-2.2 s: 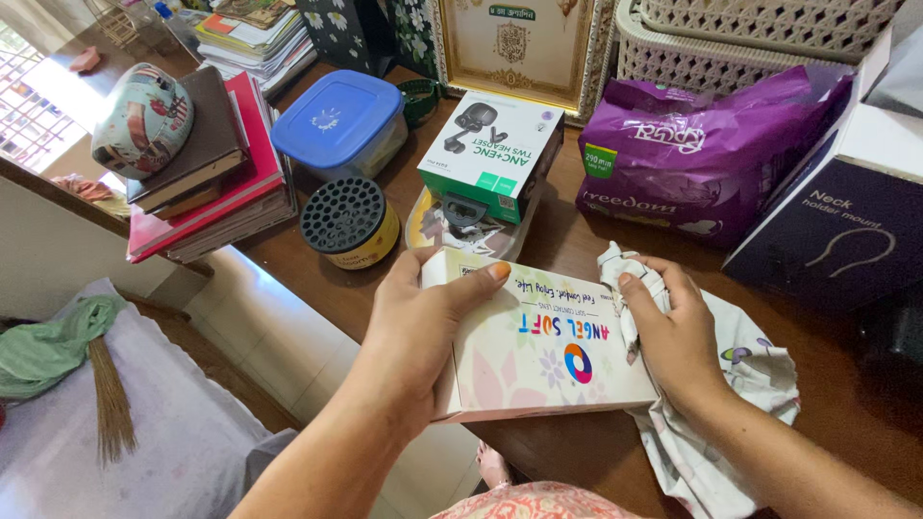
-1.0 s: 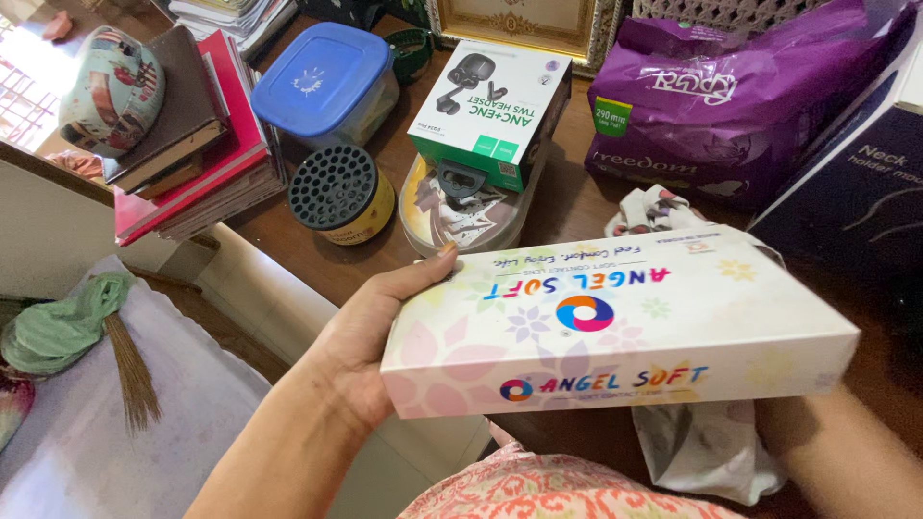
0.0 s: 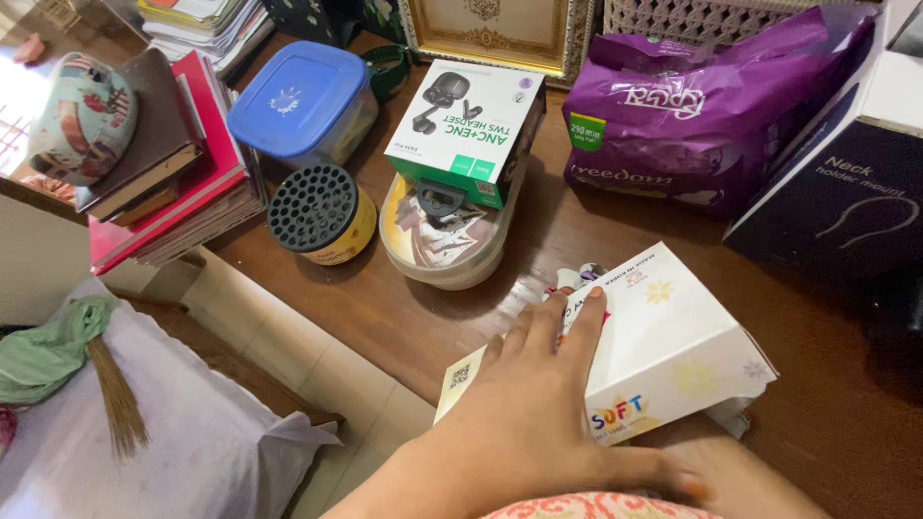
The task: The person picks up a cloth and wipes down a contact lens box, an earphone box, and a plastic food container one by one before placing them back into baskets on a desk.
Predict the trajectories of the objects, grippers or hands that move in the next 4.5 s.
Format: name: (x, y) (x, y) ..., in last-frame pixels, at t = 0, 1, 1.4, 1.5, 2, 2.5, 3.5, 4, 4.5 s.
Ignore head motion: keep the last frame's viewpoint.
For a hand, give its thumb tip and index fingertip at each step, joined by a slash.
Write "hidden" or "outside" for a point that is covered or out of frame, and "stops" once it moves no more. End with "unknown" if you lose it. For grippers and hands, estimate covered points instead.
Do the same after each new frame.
white Angel Soft contact lens box: (620, 349) (508, 282) (474, 265) (484, 268) (502, 286) (493, 275) (587, 276) (640, 291) (601, 325)
white patterned cloth: (581, 281) (644, 385) (650, 406) (653, 385) (650, 357) (625, 290) (597, 347) (708, 378) (729, 382)
left hand: (666, 467)/(583, 297) (473, 241)/(530, 236) (430, 219)/(485, 199) (438, 219)/(494, 199) (464, 231)/(520, 219) (483, 235)/(558, 231) (521, 207)/(641, 242) (616, 277)/(592, 249) (573, 259)/(568, 265)
right hand: (610, 274)/(568, 279) (616, 272)/(579, 266) (585, 299)/(596, 275) (603, 284)/(634, 244) (673, 412)/(690, 374) (537, 391)/(536, 338) (554, 312)/(620, 222) (681, 247)/(719, 197) (712, 227)/(704, 235)

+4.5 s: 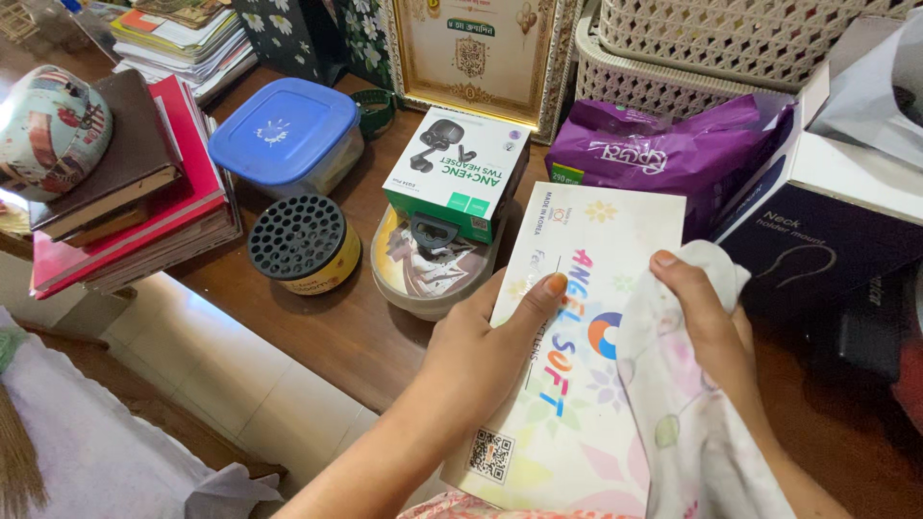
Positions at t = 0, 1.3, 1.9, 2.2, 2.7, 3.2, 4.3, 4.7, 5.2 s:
white Angel Soft contact lens box: (577, 346) (556, 280) (526, 246) (503, 235) (483, 215) (547, 269) (807, 160) (891, 1) outside
white patterned cloth: (685, 396) (618, 368) (586, 388) (593, 391) (607, 391) (643, 318) stops
left hand: (560, 282)/(548, 291) (517, 220)/(524, 217) (481, 195)/(473, 192) (454, 186)/(458, 181) (426, 168)/(451, 181) (492, 209)/(503, 214) (693, 87)/(721, 105) (718, 107)/(653, 77) (696, 115)/outside
right hand: (665, 262)/(657, 269) (555, 318)/(660, 232) (538, 373)/(612, 260) (548, 401)/(600, 266) (607, 340)/(628, 269) (600, 346)/(610, 286) (877, 324)/(859, 217) outside outside

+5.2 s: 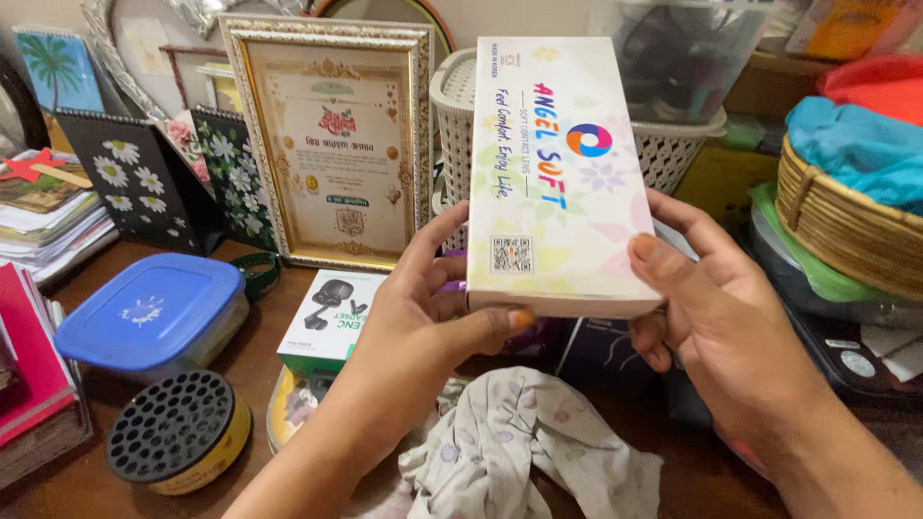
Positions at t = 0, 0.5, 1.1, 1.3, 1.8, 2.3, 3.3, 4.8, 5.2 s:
white Angel Soft contact lens box: (557, 176) (554, 142) (552, 118) (545, 96) (515, 70) (513, 67) (511, 113) stops
clear plastic tub of cables: (675, 58) (675, 58) (675, 58) (675, 58) (675, 58) (675, 58) (675, 58) outside outside
left hand: (517, 315)/(477, 207) (526, 239)/(491, 165) (526, 176)/(500, 129) (522, 159)/(506, 112) (498, 123)/(475, 77) (492, 105)/(477, 81) (502, 70)/(502, 67) (526, 31)/outside (517, 47)/outside
right hand: (648, 243)/(631, 215) (645, 167)/(606, 170) (614, 174)/(619, 128) (586, 188)/(598, 125) (553, 139)/(572, 86) (547, 131)/(568, 66) (731, 99)/(793, 34) outside (578, 1)/outside

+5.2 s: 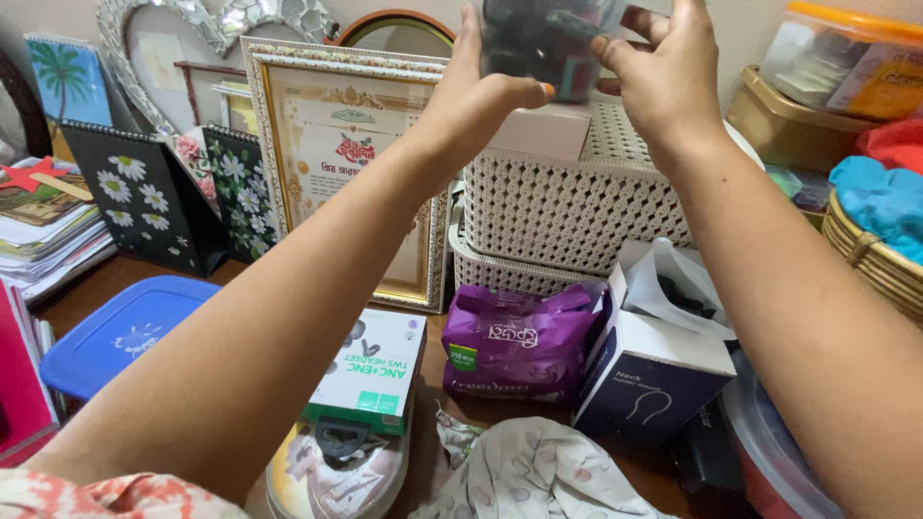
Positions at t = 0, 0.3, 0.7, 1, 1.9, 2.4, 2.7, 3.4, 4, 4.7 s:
white patterned cloth: (541, 471) (541, 471) (541, 471) (541, 471) (541, 471) outside outside outside outside (460, 508)
clear plastic tub of cables: (545, 43) (549, 44) (542, 71) (542, 71) (542, 71) hidden hidden hidden hidden hidden
green and white earphone box: (369, 368) (369, 368) (369, 368) (369, 368) (369, 368) (369, 368) (369, 368) (369, 368) (353, 377) (194, 412)
left hand: (538, 90)/(515, 13) (539, 94)/(507, 11) (535, 160)/(465, 76) (503, 249)/(459, 177) (483, 400)/(486, 369) (471, 481)/(474, 451) (451, 506)/(454, 479) (333, 450)/(311, 441) (325, 434)/(337, 432) (173, 488)/(191, 478)
right hand: (600, 42)/outside (604, 45)/outside (601, 116)/(615, 75) (599, 233)/(586, 216) (555, 418)/(535, 406) outside outside/(516, 461) outside/(473, 466) (490, 504)/(476, 462) (455, 454)/(450, 422)

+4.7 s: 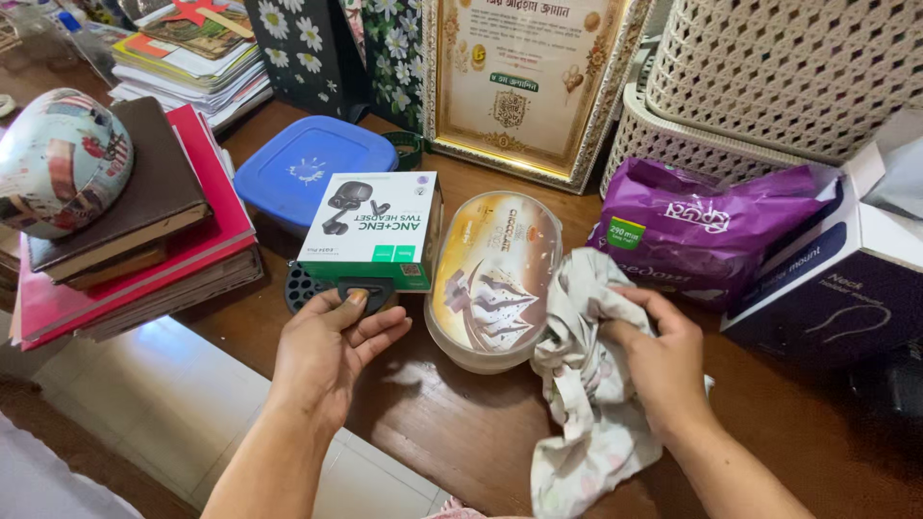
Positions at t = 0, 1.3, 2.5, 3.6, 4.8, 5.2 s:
white patterned cloth: (598, 378) (560, 298) (545, 345) (614, 314) (637, 334) (623, 312)
green and white earphone box: (372, 231) (395, 242) (448, 197) stops
oval plastic food container with printed lid: (493, 277) (488, 348) (516, 312) (512, 338) (517, 328) (505, 332)
left hand: (353, 294)/(365, 291) (446, 309)/(456, 315) (398, 288)/(455, 293) (427, 305)/(480, 320) (449, 311)/(446, 291) (415, 278)/(454, 283)
right hand: (609, 325)/(606, 294) (499, 260)/(510, 220) (465, 364)/(453, 320) (535, 293)/(525, 257) (564, 313)/(534, 276) (506, 302)/(509, 268)

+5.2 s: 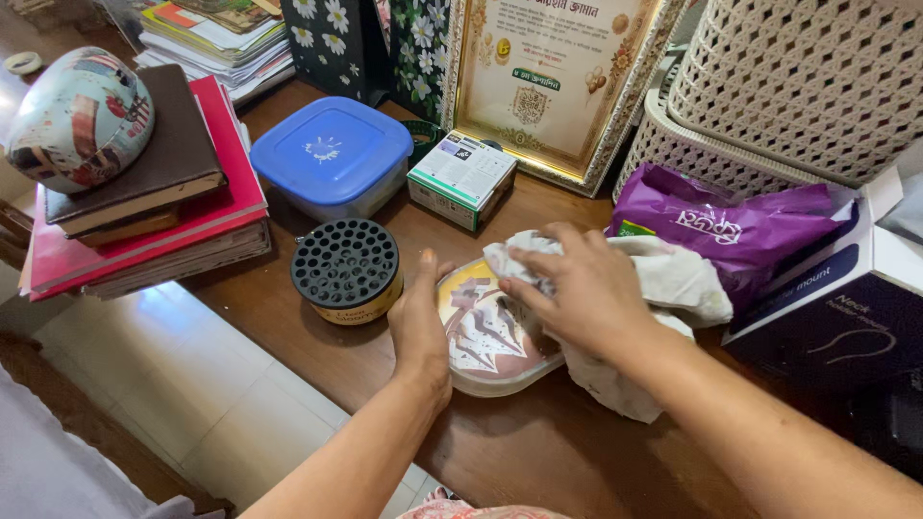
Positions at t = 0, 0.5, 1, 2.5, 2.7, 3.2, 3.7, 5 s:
white patterned cloth: (627, 310) (578, 316) (579, 322) (603, 342) (670, 338) (607, 336) (620, 284) (592, 344)
oval plastic food container with printed lid: (508, 320) (527, 301) (531, 306) (540, 314) (544, 321) (537, 319) (518, 336) (544, 323)
left hand: (424, 257)/(461, 267) (395, 251)/(457, 267) (398, 254)/(447, 269) (481, 268)/(455, 260) (481, 273)/(459, 264) (449, 293)/(456, 283) (455, 292)/(450, 287) (437, 285)/(462, 298)
right hand: (512, 289)/(517, 257) (460, 358)/(440, 331) (467, 348)/(446, 328) (562, 421)/(531, 416) (630, 395)/(592, 384) (487, 350)/(467, 305) (499, 269)/(493, 247) (484, 371)/(466, 328)

